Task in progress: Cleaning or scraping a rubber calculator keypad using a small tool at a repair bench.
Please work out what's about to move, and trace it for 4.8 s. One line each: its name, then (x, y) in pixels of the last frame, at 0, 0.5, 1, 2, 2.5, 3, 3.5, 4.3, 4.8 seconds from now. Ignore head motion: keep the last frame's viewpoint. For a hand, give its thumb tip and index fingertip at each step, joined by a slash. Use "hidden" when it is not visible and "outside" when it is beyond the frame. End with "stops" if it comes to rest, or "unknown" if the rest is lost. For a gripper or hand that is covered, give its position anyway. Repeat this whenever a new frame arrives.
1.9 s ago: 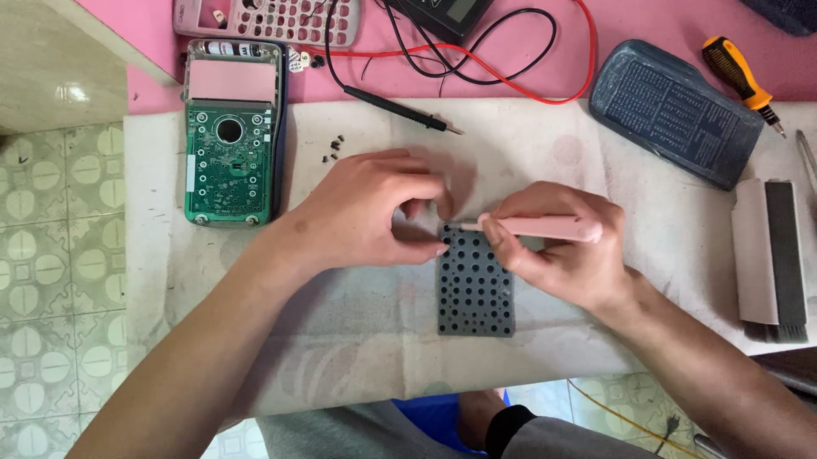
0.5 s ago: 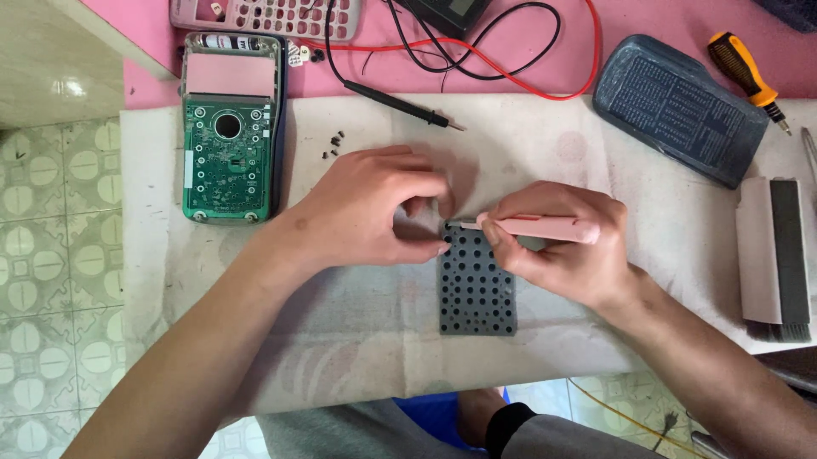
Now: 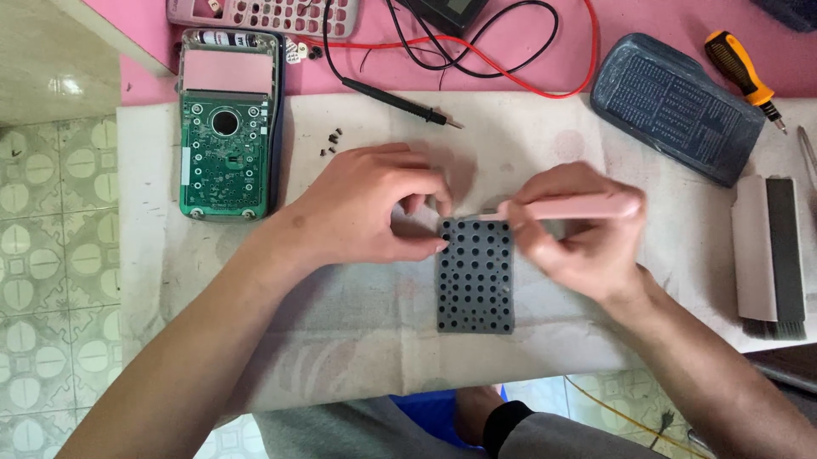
pink craft knife: (564, 208) (544, 211) (551, 208) (560, 206) (556, 216) (551, 221) (545, 218) (560, 219) (540, 231)
right hand: (508, 207)/(515, 195) (495, 206)/(502, 202) (504, 202)/(509, 202) (508, 194)/(520, 188) (497, 208)/(504, 205) (498, 214)/(507, 211) (496, 211)/(502, 203) (496, 214)/(503, 206) (487, 228)/(498, 217)

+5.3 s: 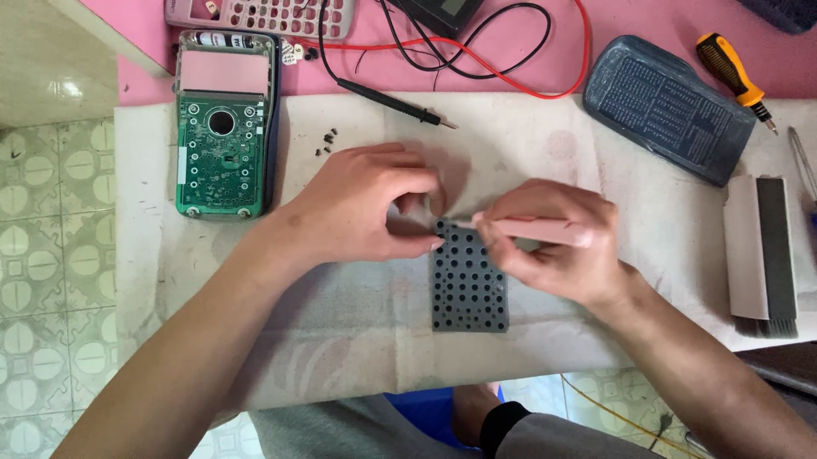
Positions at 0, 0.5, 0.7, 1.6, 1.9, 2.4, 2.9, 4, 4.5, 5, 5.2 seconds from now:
pink craft knife: (529, 228) (544, 227) (538, 222) (546, 224) (548, 217) (561, 200) (534, 226) (530, 233) (530, 227) (524, 239) (527, 234)
left hand: (438, 239)/(413, 215) (437, 240)/(417, 215) (438, 240)/(418, 214) (440, 240)/(422, 214) (435, 240)/(424, 218) (437, 239)/(439, 218) (436, 240)/(428, 219) (437, 240)/(432, 221) (436, 242)/(429, 220) (442, 244)/(416, 220) (440, 244)/(417, 220)
right hand: (483, 230)/(488, 213) (494, 216)/(504, 211) (491, 212)/(500, 211) (499, 213)/(511, 213) (497, 211)/(511, 205) (496, 198)/(501, 191) (485, 224)/(482, 224) (479, 228)/(478, 227) (480, 224)/(480, 220) (472, 232)/(470, 236) (477, 228)/(476, 232)

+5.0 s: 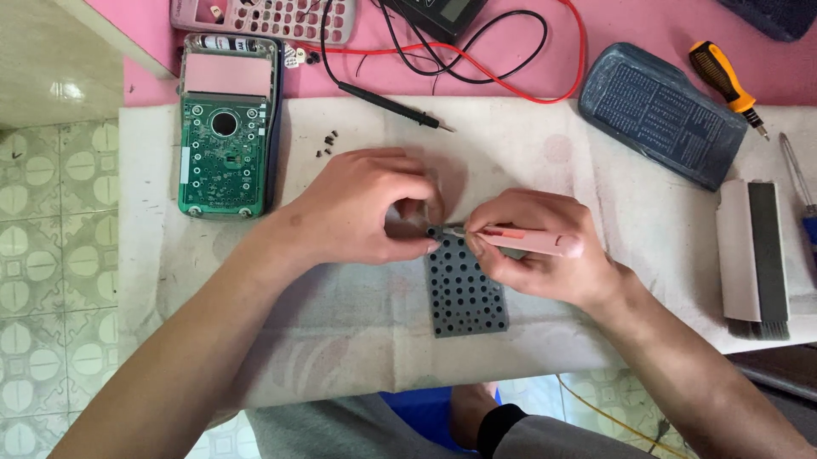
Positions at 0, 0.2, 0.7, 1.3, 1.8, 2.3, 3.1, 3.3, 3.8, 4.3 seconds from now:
pink craft knife: (520, 238) (523, 234) (525, 236) (522, 238) (547, 217) (539, 222) (547, 214) (541, 214) (555, 202) (562, 201)
right hand: (469, 232)/(467, 236) (475, 228)/(473, 232) (478, 232)/(474, 233) (472, 232)/(471, 236) (497, 219)/(492, 213) (491, 224)/(483, 220) (493, 214)/(489, 200) (485, 219)/(486, 204) (499, 205)/(500, 195) (509, 201)/(506, 189)

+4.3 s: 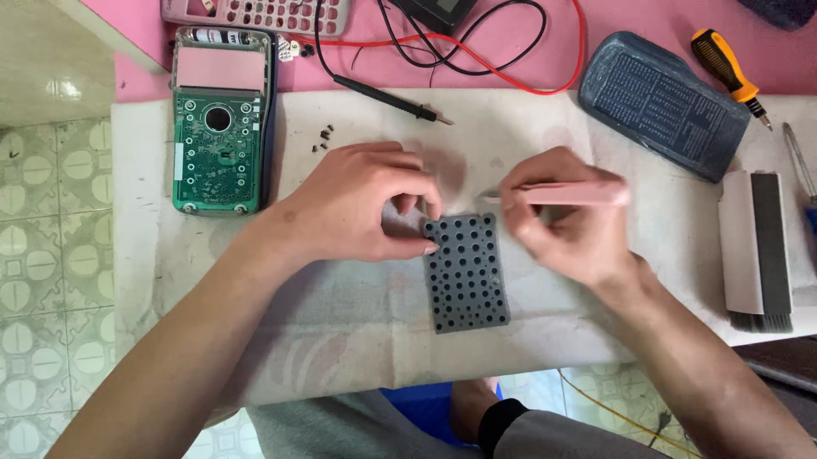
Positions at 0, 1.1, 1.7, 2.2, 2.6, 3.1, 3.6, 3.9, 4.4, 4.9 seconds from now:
pink craft knife: (562, 194) (553, 198) (564, 201) (579, 190) (564, 192) (541, 205) (557, 196) (549, 204) (555, 197) (563, 196)
left hand: (429, 246)/(426, 219) (428, 246)/(427, 219) (428, 245)/(427, 220) (428, 245)/(427, 220) (431, 171)/(396, 202) (453, 276)/(427, 187) (438, 282)/(426, 194) (436, 281)/(426, 194) (441, 278)/(428, 193) (442, 283)/(471, 212)
right hand: (508, 195)/(505, 183) (501, 203)/(501, 200) (505, 199)/(513, 192) (519, 193)/(519, 183) (507, 192)/(509, 193) (482, 210)/(483, 199) (491, 194)/(496, 182) (486, 212)/(490, 198) (496, 210)/(502, 203) (514, 195)/(509, 201)

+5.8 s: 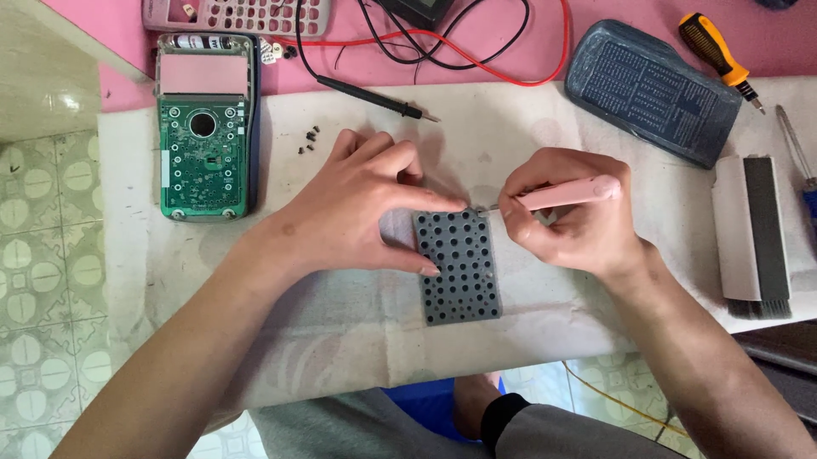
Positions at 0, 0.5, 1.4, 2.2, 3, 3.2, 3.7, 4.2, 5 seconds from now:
pink craft knife: (558, 195) (569, 185) (554, 185) (548, 196) (553, 192) (554, 191) (594, 187) (583, 233) (581, 260)
left hand: (433, 280)/(462, 208) (433, 281)/(462, 207) (432, 283)/(458, 202) (430, 284)/(456, 212) (432, 283)/(460, 211) (432, 282)/(461, 211) (454, 274)/(476, 208) (444, 296)/(476, 217) (439, 298)/(474, 218)
right hand: (512, 197)/(511, 213) (515, 180)/(512, 187) (511, 187)/(503, 203) (498, 198)/(495, 215) (513, 198)/(509, 212) (512, 203)/(507, 215) (529, 207)/(544, 192) (517, 227)/(518, 208) (507, 247)/(524, 236)

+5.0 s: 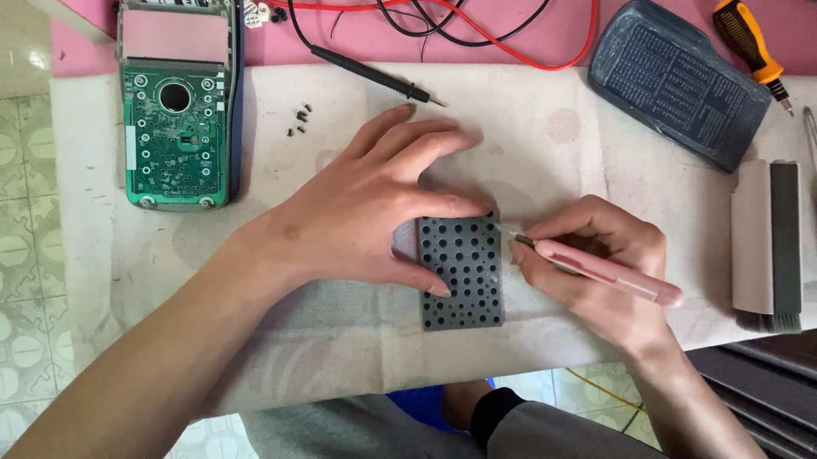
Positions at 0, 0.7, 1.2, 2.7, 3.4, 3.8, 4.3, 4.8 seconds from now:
pink craft knife: (595, 266) (586, 262) (596, 275) (582, 273) (584, 274) (591, 271) (574, 270) (581, 270)
right hand: (515, 248)/(534, 237) (508, 241)/(521, 236) (518, 250)/(533, 238) (509, 248)/(516, 246) (509, 248)/(518, 247) (521, 235)/(533, 237) (497, 240)/(511, 245) (506, 247)/(511, 243)

